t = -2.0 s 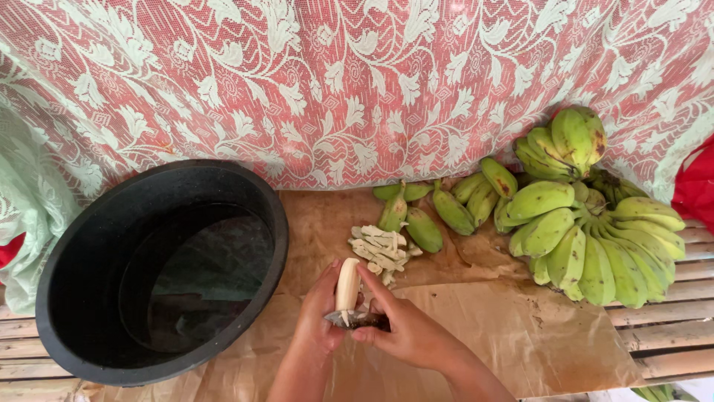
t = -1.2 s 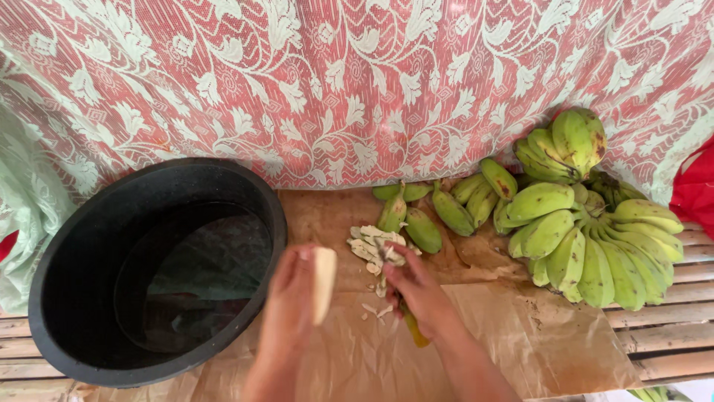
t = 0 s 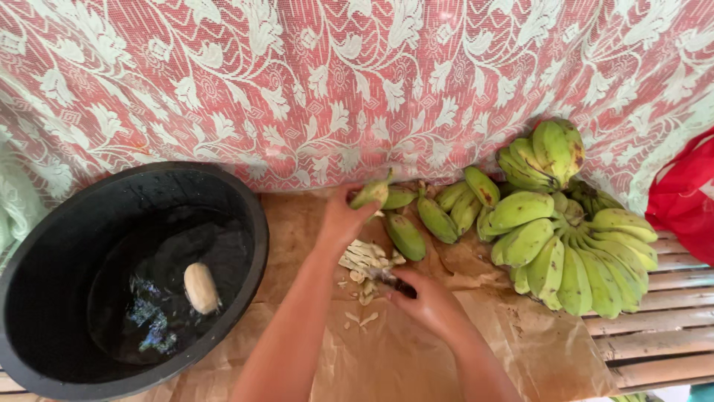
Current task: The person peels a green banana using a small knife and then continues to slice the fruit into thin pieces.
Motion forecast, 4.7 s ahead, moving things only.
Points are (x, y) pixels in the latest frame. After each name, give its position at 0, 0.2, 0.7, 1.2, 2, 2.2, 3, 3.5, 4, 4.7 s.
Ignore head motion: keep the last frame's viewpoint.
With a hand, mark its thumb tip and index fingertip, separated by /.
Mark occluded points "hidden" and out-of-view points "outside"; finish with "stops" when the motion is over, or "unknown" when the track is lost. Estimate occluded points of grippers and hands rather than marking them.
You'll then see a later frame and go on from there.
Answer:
small yellow-handled knife: (399, 286) (401, 267) (375, 279) (386, 278) (391, 266) (369, 282) (358, 280) (378, 282) (373, 281) (358, 287)
green banana: (370, 195) (349, 211) (344, 257) (351, 263) (311, 249) (315, 246) (326, 254) (332, 252) (325, 252) (326, 253)
left hand: (378, 208)/(364, 188) (354, 230)/(339, 198) (350, 275)/(339, 235) (344, 285)/(346, 245) (318, 259)/(295, 229) (307, 241)/(307, 230) (317, 249)/(343, 255) (316, 248)/(328, 242) (313, 246)/(330, 239) (309, 249)/(329, 244)
right hand: (385, 293)/(388, 271) (388, 250)/(381, 232) (364, 267)/(360, 254) (382, 254)/(376, 256) (383, 232)/(380, 242) (355, 252)/(363, 241) (351, 266)/(351, 247) (377, 255)/(375, 266) (363, 259)/(363, 245) (342, 283)/(341, 248)

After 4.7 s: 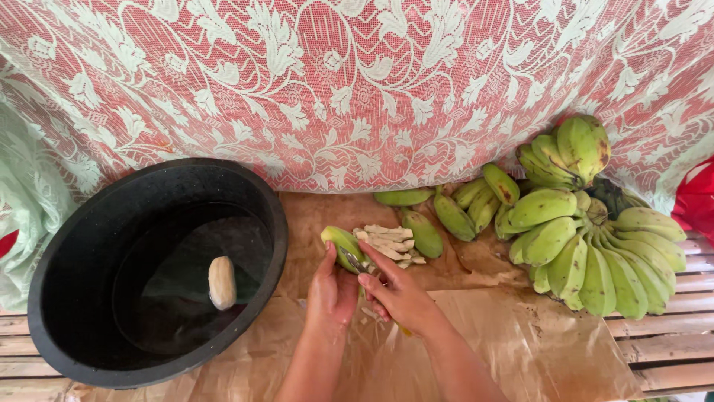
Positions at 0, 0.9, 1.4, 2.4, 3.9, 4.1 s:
small yellow-handled knife: (376, 285) (381, 294) (381, 286) (409, 274) (376, 287) (379, 287)
green banana: (344, 249) (346, 250) (345, 250) (360, 256) (347, 245) (349, 247)
left hand: (327, 245)/(346, 240) (340, 244)/(351, 237) (343, 246)/(347, 241) (354, 254)/(358, 233) (327, 242)/(349, 230) (330, 244)/(352, 233)
right hand: (360, 281)/(359, 245) (369, 283)/(365, 251) (377, 264)/(367, 246) (406, 243)/(399, 250) (355, 293)/(366, 244) (360, 291)/(366, 247)

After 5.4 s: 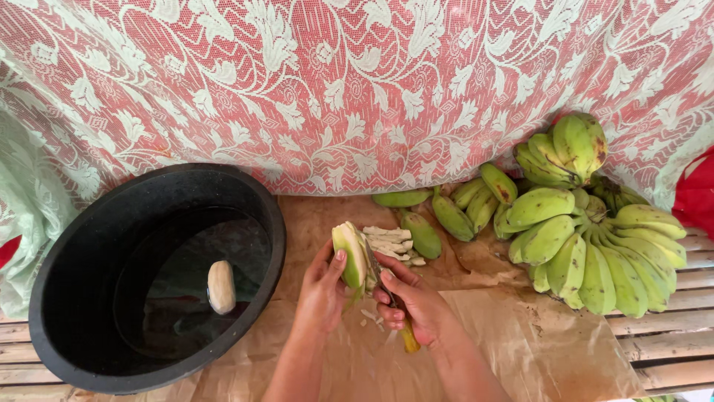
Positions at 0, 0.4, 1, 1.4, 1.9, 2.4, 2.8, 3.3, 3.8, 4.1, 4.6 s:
small yellow-handled knife: (388, 293) (387, 292) (405, 284) (418, 269) (375, 280) (386, 292) (396, 286) (389, 284) (391, 287) (373, 287) (381, 299)
green banana: (350, 255) (358, 260) (347, 257) (318, 241) (348, 252) (349, 257) (353, 259) (359, 264) (338, 252) stops
left hand: (342, 252)/(344, 234) (362, 267)/(348, 239) (335, 262)/(343, 238) (300, 247)/(312, 226) (333, 252)/(345, 239) (342, 262)/(344, 240) (338, 258)/(347, 240) (358, 269)/(353, 242) (324, 250)/(339, 233) stops
right hand: (386, 272)/(374, 255) (382, 269)/(374, 250) (402, 257)/(384, 247) (427, 243)/(408, 239) (358, 281)/(364, 243) (376, 268)/(368, 252) (394, 265)/(379, 251) (381, 268)/(375, 246) (385, 266)/(377, 246) (360, 291)/(365, 252) (378, 279)/(367, 258)

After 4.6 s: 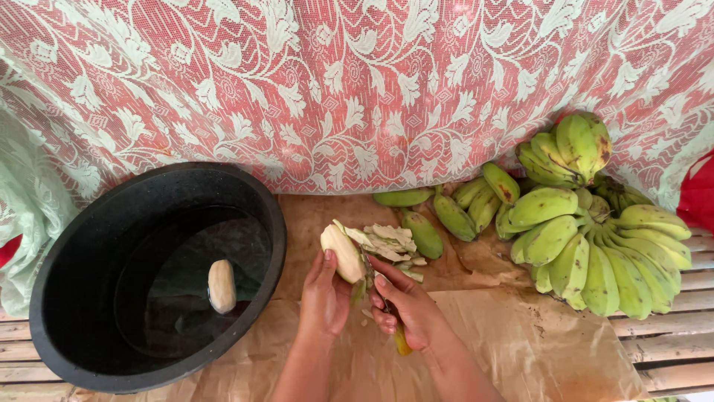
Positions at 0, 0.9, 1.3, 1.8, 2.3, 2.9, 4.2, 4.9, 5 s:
small yellow-handled knife: (382, 299) (388, 293) (383, 291) (390, 290) (377, 295) (377, 289) (391, 286) (394, 292) (397, 287)
green banana: (343, 254) (347, 256) (351, 259) (349, 263) (345, 254) (345, 254) (354, 258) (356, 265) (357, 266)
left hand: (328, 251)/(338, 235) (331, 253)/(344, 234) (349, 263)/(348, 240) (351, 272)/(348, 245) (337, 254)/(345, 237) (344, 259)/(341, 237) (348, 266)/(348, 238) (360, 276)/(355, 242) (360, 281)/(355, 246)
right hand: (378, 279)/(368, 259) (383, 275)/(372, 256) (372, 279)/(369, 254) (384, 268)/(373, 261) (367, 291)/(368, 260) (370, 281)/(366, 260) (387, 263)/(384, 265) (387, 268)/(388, 270) (392, 261)/(392, 266)

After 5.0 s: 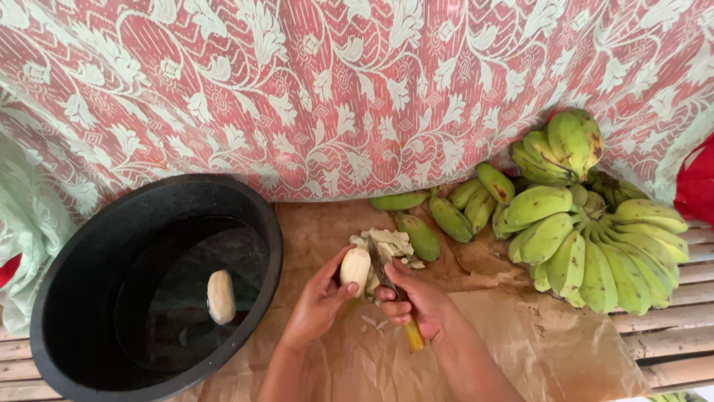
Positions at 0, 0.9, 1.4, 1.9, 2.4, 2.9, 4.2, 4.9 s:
small yellow-handled knife: (394, 291) (375, 296) (380, 301) (390, 302) (390, 292) (377, 292) (387, 305) (394, 295)
green banana: (354, 271) (341, 257) (343, 256) (352, 265) (346, 262) (343, 254) (351, 265) (355, 267)
left hand: (357, 286)/(352, 251) (331, 261)/(334, 238) (331, 259)/(343, 241) (356, 276)/(347, 245) (336, 267)/(342, 243) (335, 261)/(340, 238) (347, 268)/(355, 250) (350, 273)/(356, 252)
right hand: (389, 265)/(388, 271) (366, 288)/(366, 267) (371, 291)/(366, 270) (380, 280)/(376, 278) (385, 270)/(376, 272) (371, 287)/(366, 276) (380, 288)/(375, 279) (393, 269)/(385, 281)

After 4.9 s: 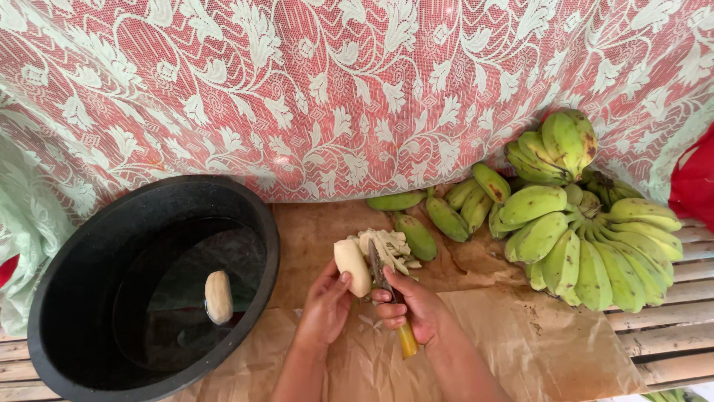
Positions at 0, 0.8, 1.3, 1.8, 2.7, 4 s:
small yellow-handled knife: (392, 295) (370, 289) (373, 293) (376, 295) (406, 285) (389, 296)
green banana: (353, 267) (334, 254) (337, 258) (345, 260) (328, 255) (356, 268)
left hand: (348, 273)/(354, 252) (325, 258)/(333, 243) (333, 259)/(341, 243) (344, 263)/(345, 245) (323, 258)/(324, 241) (353, 267)/(357, 248)
right hand: (391, 269)/(383, 280) (355, 291)/(360, 252) (366, 286)/(363, 258) (366, 290)/(366, 258) (402, 261)/(400, 245) (379, 290)/(375, 260)

